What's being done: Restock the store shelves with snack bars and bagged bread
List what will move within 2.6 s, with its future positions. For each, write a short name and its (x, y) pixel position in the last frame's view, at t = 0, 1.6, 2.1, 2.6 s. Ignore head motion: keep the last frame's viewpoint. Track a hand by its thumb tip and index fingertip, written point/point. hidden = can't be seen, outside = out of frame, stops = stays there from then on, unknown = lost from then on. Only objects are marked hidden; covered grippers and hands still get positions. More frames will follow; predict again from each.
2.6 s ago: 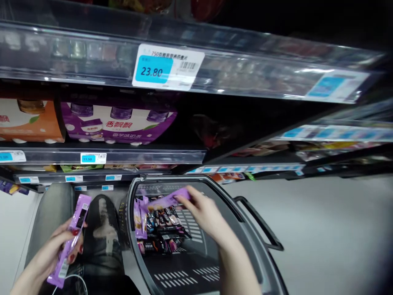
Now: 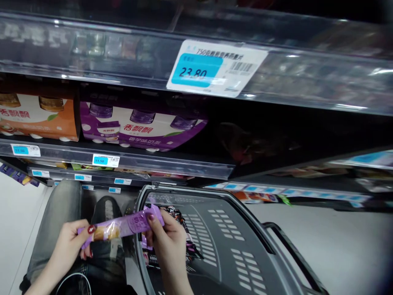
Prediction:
gray shopping basket: (215, 246) (223, 277) (245, 281) (276, 284)
purple snack bar: (122, 227) (176, 242) (176, 242) hidden
left hand: (96, 224)/(89, 243) (140, 236)/(137, 218) (172, 245)/(167, 230) (200, 238)/(191, 225)

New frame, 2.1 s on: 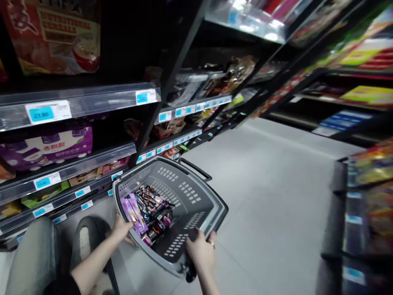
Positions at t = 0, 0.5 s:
gray shopping basket: (169, 211) (182, 202)
left hand: (133, 221)/(129, 213) (147, 203)/(142, 198)
right hand: (190, 232)/(194, 227) (200, 220)/(205, 216)

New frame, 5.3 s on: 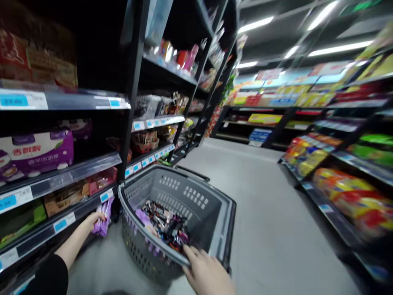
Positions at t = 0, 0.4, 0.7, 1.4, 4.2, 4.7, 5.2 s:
gray shopping basket: (175, 223) (157, 217) stops
bunch of purple snack bars: (103, 216) outside outside outside hidden hidden (41, 280)
purple snack bar: hidden hidden hidden (133, 258) (135, 211) hidden hidden
purple snack bar: hidden hidden hidden hidden hidden (99, 292) (104, 277)
left hand: (109, 216)/(109, 223) outside outside outside unknown
right hand: (190, 261)/(184, 252) (105, 290)/(113, 275) (98, 290)/(102, 283) (151, 259)/(158, 263) (140, 197)/(138, 202) (124, 244)/(129, 254) (112, 272)/(124, 262)

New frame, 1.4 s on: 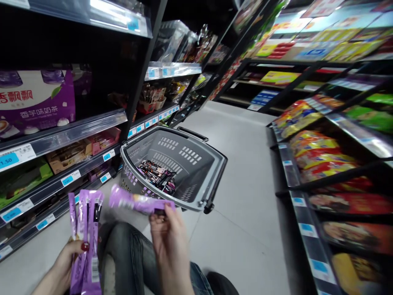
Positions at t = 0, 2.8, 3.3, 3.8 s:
bunch of purple snack bars: (86, 242) hidden hidden (62, 224)
purple snack bar: (141, 202) (141, 166) hidden hidden
purple snack bar: hidden hidden (114, 227) (117, 217)
right hand: (162, 203)/(165, 205) (146, 153)/(144, 158) (137, 194)/(141, 200) (127, 214)/(134, 206)

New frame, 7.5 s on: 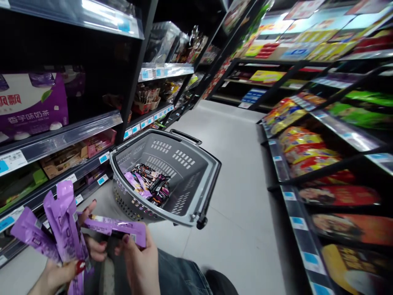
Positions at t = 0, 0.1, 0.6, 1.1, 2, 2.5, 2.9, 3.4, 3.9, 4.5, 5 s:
bunch of purple snack bars: hidden (59, 230) (65, 235) (69, 237) hidden hidden hidden (63, 236) (57, 237) (49, 238) (49, 241)
purple snack bar: (114, 229) (111, 226) (115, 226) (119, 226) (162, 213) (134, 183) (132, 183) (127, 181) stops
purple snack bar: hidden hidden hidden hidden hidden hidden hidden (99, 229) (107, 236) (94, 232) (97, 229)
right hand: (124, 228)/(127, 229) (123, 227)/(126, 229) (132, 225)/(137, 217) (137, 223)/(141, 217) (159, 202)/(155, 201) (132, 159)/(130, 164) (107, 188)/(102, 181) (127, 192)/(128, 203) (117, 227)/(123, 226) (116, 217)/(118, 228) (121, 214)/(124, 221)

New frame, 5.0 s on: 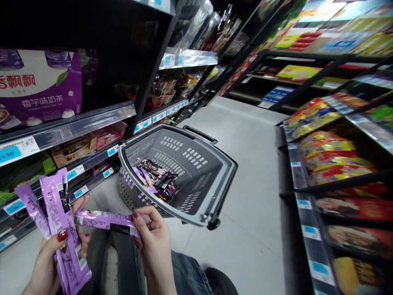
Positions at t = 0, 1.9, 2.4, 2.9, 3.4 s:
bunch of purple snack bars: (60, 229) hidden hidden (57, 240) (66, 217)
purple snack bar: (107, 221) hidden (146, 177) stops
purple snack bar: hidden hidden (106, 225) (138, 228) (121, 221)

